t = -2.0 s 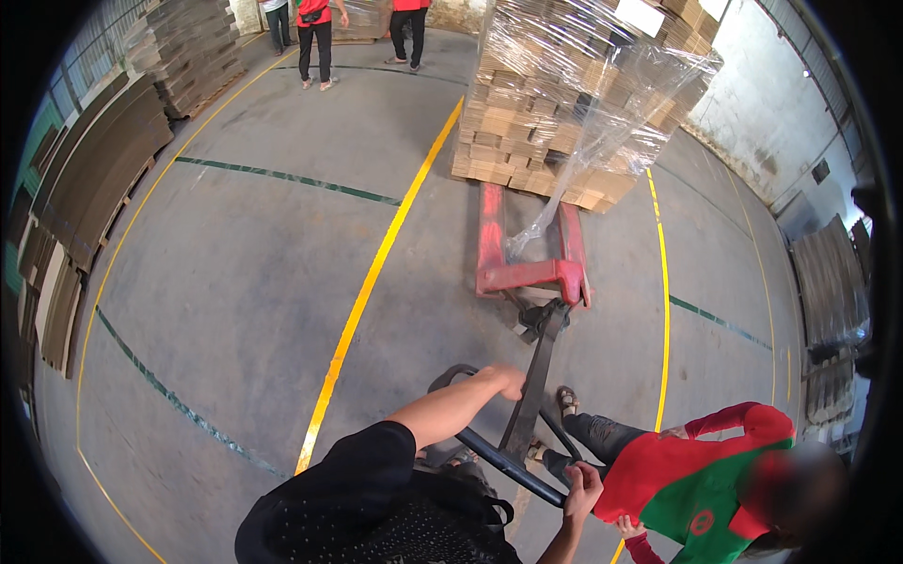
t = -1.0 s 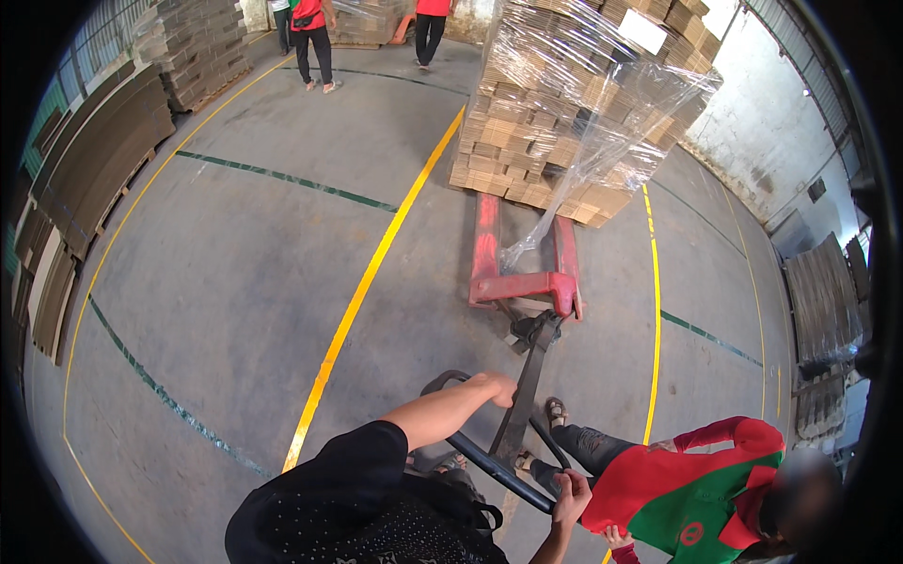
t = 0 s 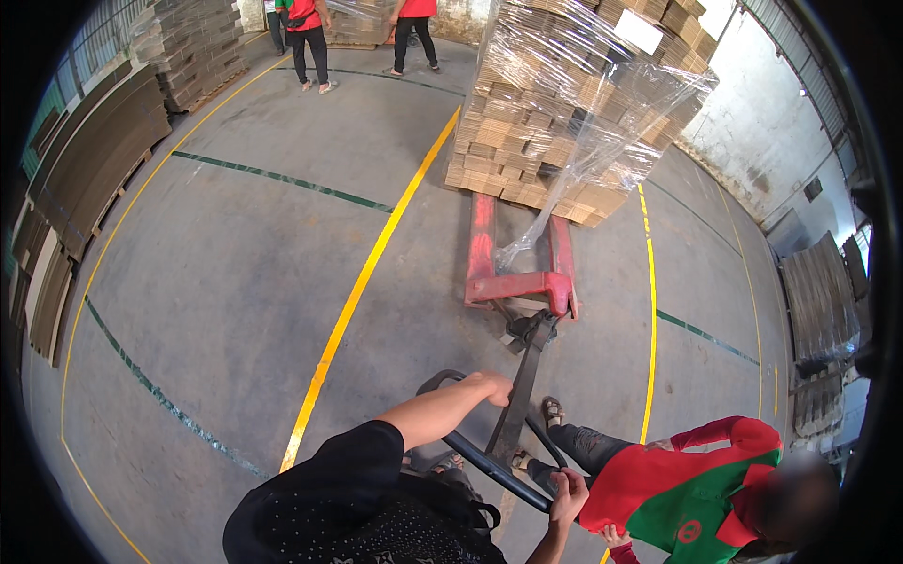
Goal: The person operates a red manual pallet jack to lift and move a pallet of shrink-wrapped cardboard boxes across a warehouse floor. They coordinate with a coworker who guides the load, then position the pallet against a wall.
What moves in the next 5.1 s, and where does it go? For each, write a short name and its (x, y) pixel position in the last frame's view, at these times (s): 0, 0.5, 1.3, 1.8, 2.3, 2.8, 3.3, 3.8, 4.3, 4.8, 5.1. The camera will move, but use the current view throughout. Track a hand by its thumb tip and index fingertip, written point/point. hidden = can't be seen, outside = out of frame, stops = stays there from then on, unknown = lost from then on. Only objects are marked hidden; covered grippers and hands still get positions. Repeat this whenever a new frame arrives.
red manual pallet jack: (532, 286) (532, 286) (573, 308) (578, 311) (562, 302) (542, 288) (520, 287) (491, 295) (493, 302) (495, 337) (503, 339)
left hand: (504, 406)/(505, 397) (504, 405)/(505, 398) (493, 398)/(495, 385) (491, 396)/(495, 384) (493, 400)/(495, 388) (507, 397)/(503, 390) (516, 398)/(511, 390) (533, 380)/(536, 370) (514, 422)/(504, 411) (471, 445)/(449, 443) (469, 444)/(454, 434)
right hand: (563, 475)/(562, 471) (563, 475)/(563, 470) (549, 472)/(552, 469) (551, 471)/(553, 468) (551, 472)/(553, 467) (558, 475)/(558, 472) (567, 473)/(565, 469) (575, 471)/(572, 467) (565, 462)/(564, 467) (516, 469)/(525, 484) (514, 471)/(520, 486)

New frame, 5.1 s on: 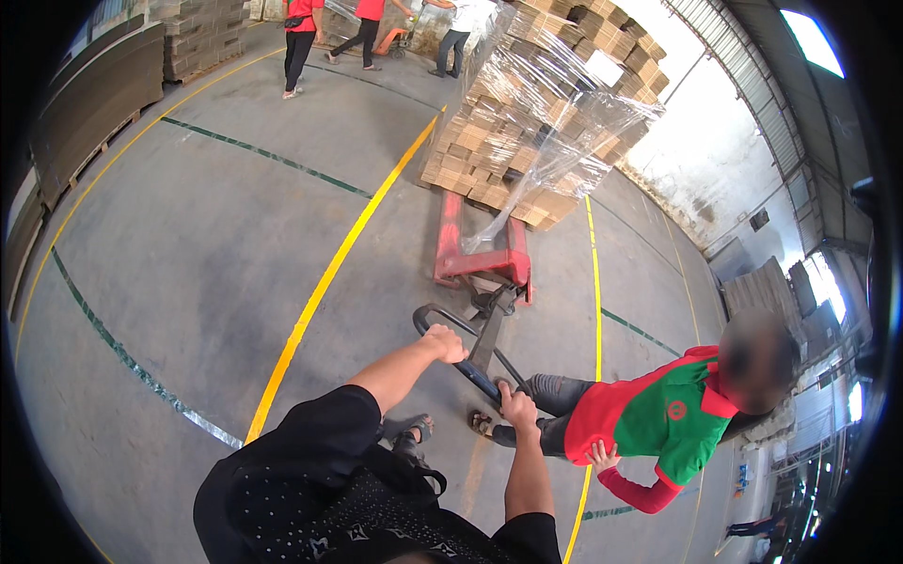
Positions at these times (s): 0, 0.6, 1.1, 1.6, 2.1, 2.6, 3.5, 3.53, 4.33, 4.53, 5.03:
red manual pallet jack: (494, 264) (494, 273) (516, 275) (523, 280) (522, 274) (522, 275) (518, 268) (517, 266) (470, 237) (470, 235) (480, 232)
left hand: (467, 351)/(450, 350) (459, 363)/(441, 361) (447, 382)/(433, 378) (422, 358)/(415, 338) (422, 345)/(412, 331) (421, 344)/(410, 330) (431, 340)/(426, 322) (435, 340)/(431, 322) (437, 355)/(430, 357) stops
right hand: (504, 384)/(506, 406) (498, 397)/(503, 413) (493, 417)/(496, 431) (499, 423)/(503, 434) (502, 418)/(506, 429) (499, 418)/(504, 428) (503, 416)/(507, 425) (504, 416)/(507, 425) (498, 423)/(496, 429) stops

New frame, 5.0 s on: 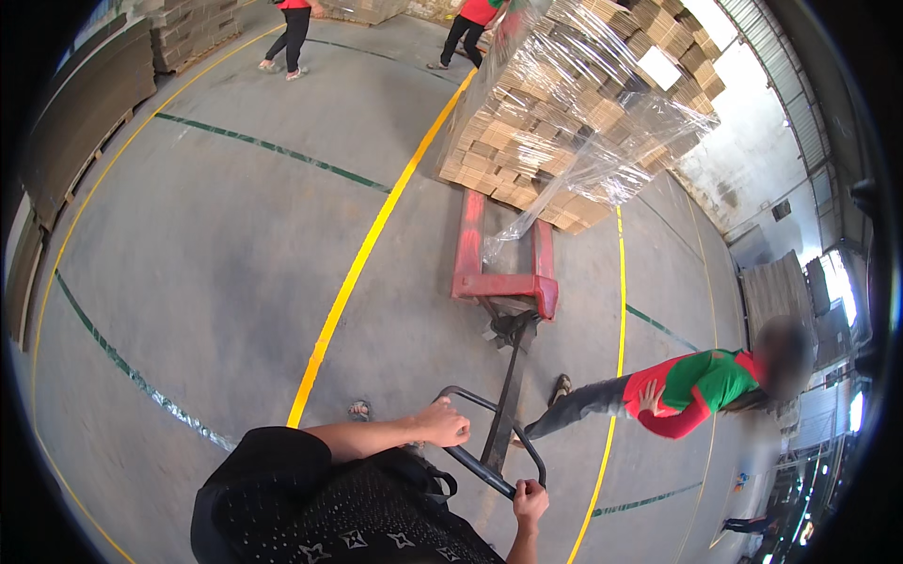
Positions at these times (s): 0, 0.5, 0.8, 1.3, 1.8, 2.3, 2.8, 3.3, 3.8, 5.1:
red manual pallet jack: (516, 288) (527, 285) (548, 286) (654, 310) (674, 301) (655, 244) (658, 240) (672, 255) (658, 257) (628, 297)
shrink-wrapped pallet of cardboard boxes: (578, 110) (578, 110) (578, 110) (695, 208) (706, 215) (671, 168) (672, 166) (688, 180) (675, 180) (677, 183)
left hand: (465, 436)/(460, 433) (464, 450)/(445, 443) (511, 440)/(490, 433) (650, 399)/(654, 388) (656, 316)/(656, 300) (666, 306)/(661, 314) (663, 288)/(658, 294) (613, 231)/(599, 232) (614, 235)/(613, 227) (580, 214)/(576, 217)
right hand: (521, 482)/(521, 485) (517, 483)/(518, 488) (570, 471)/(568, 476) (701, 411)/(693, 413) (718, 307)/(710, 299) (703, 265)/(706, 266) (702, 259)/(702, 264) (697, 272)/(702, 275) (698, 280)/(702, 284) (664, 305)/(670, 305)

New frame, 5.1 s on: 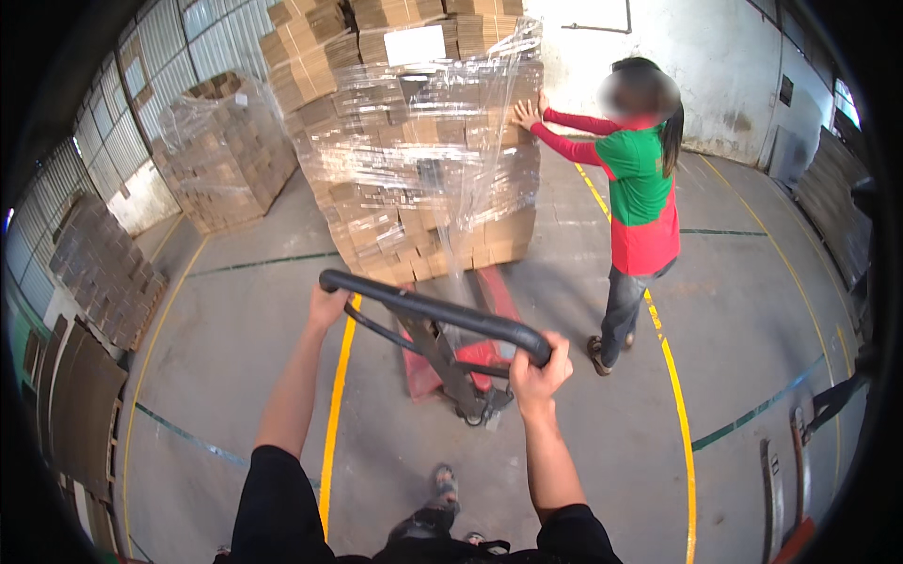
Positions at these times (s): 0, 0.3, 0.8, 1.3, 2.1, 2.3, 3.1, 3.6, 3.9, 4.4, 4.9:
red manual pallet jack: (463, 360) (446, 363) (457, 365) (489, 329) (507, 276) (517, 263) (565, 217) (577, 208) (572, 200) (570, 185) (585, 157)
shrink-wrapped pallet of cardboard boxes: (416, 141) (395, 166) (401, 236) (429, 224) (421, 185) (435, 177) (519, 152) (522, 131) (514, 121) (502, 112) (512, 92)
left hand: (346, 286)/(348, 291) (378, 281)/(380, 283) (413, 288)/(414, 290) (412, 274)/(412, 275) (436, 251)/(435, 251) (445, 236)/(446, 237) (501, 248)/(507, 260) (597, 296)/(608, 301) (628, 284)/(636, 286) (640, 248)/(646, 248) (662, 209)/(665, 207)
right hand: (529, 340)/(538, 336) (554, 337)/(563, 337) (550, 343)/(555, 340) (512, 331)/(514, 327) (488, 314)/(488, 310) (508, 296)/(508, 292) (604, 260)/(597, 253) (643, 220)/(640, 216) (640, 200)/(637, 197) (624, 174)/(620, 170) (631, 143)/(629, 141)

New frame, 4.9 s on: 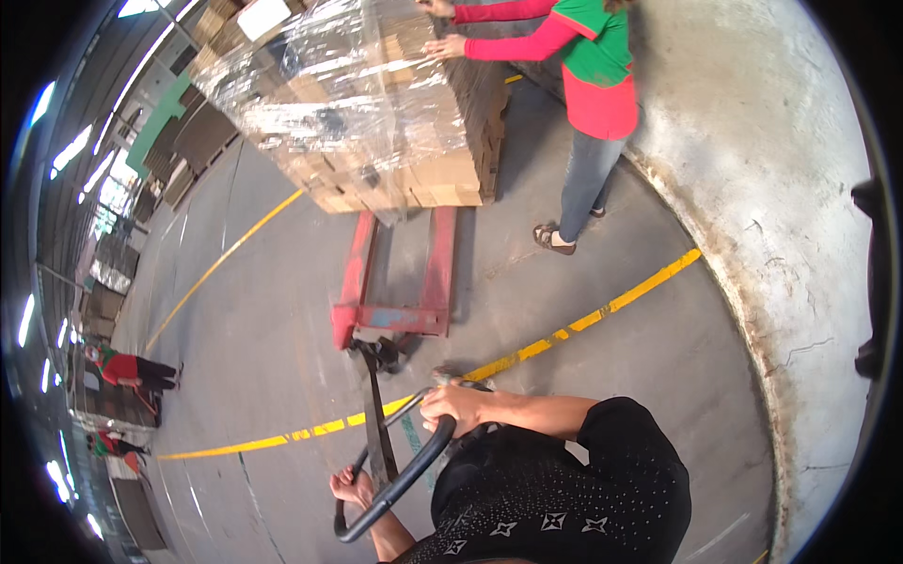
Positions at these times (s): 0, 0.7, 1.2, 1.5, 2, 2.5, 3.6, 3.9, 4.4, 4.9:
red manual pallet jack: (378, 319) (468, 343) (440, 338) (351, 317) (299, 304) (304, 314) (426, 255) (426, 240) (427, 208) (414, 173)
shrink-wrapped pallet of cardboard boxes: (364, 102) (436, 53) (388, 63) (301, 124) (266, 147) (259, 182) (339, 78) (345, 70) (353, 57) (347, 42)
left hand: (329, 475)/(340, 485) (263, 439)/(268, 443) (181, 452)/(183, 450) (167, 436)/(180, 441) (165, 359)/(169, 373) (189, 333)/(192, 343) (228, 301)/(229, 297) (229, 283)/(233, 280) (227, 231)/(237, 230) (235, 197)/(236, 200)
right hand: (432, 430)/(440, 422) (350, 388)/(359, 370) (273, 319)/(283, 305) (276, 344)/(301, 354) (263, 400)/(270, 410) (282, 378)/(291, 392) (300, 289)/(313, 295) (296, 275)/(303, 263) (287, 233)/(291, 218) (296, 172)/(306, 179)

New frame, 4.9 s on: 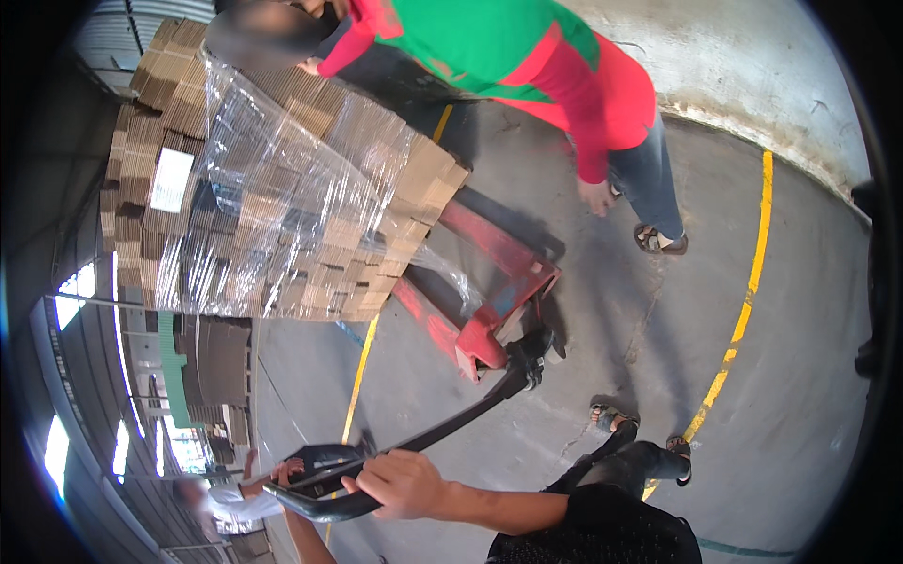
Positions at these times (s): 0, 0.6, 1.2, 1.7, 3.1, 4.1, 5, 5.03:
red manual pallet jack: (497, 316) (429, 276) (391, 245) (352, 243) (417, 261) (404, 218) (386, 189) (384, 187)
shrink-wrapped pallet of cardboard boxes: (268, 190) (271, 216) (290, 225) (302, 224) (274, 216) (290, 193) (291, 179) (291, 179)
left hand: (282, 465)/(287, 468) (265, 407)/(261, 406) (266, 314)/(265, 315) (279, 244)/(280, 243) (322, 167)/(320, 166) (443, 295)/(451, 300) (375, 269)/(385, 280) (375, 268)/(386, 279)
right hand: (349, 483)/(376, 487) (320, 347)/(335, 348) (323, 264)/(332, 268) (317, 203)/(325, 199) (408, 50)/(421, 54) (538, 197)/(552, 200) (441, 172)/(457, 164) (442, 168)/(458, 160)

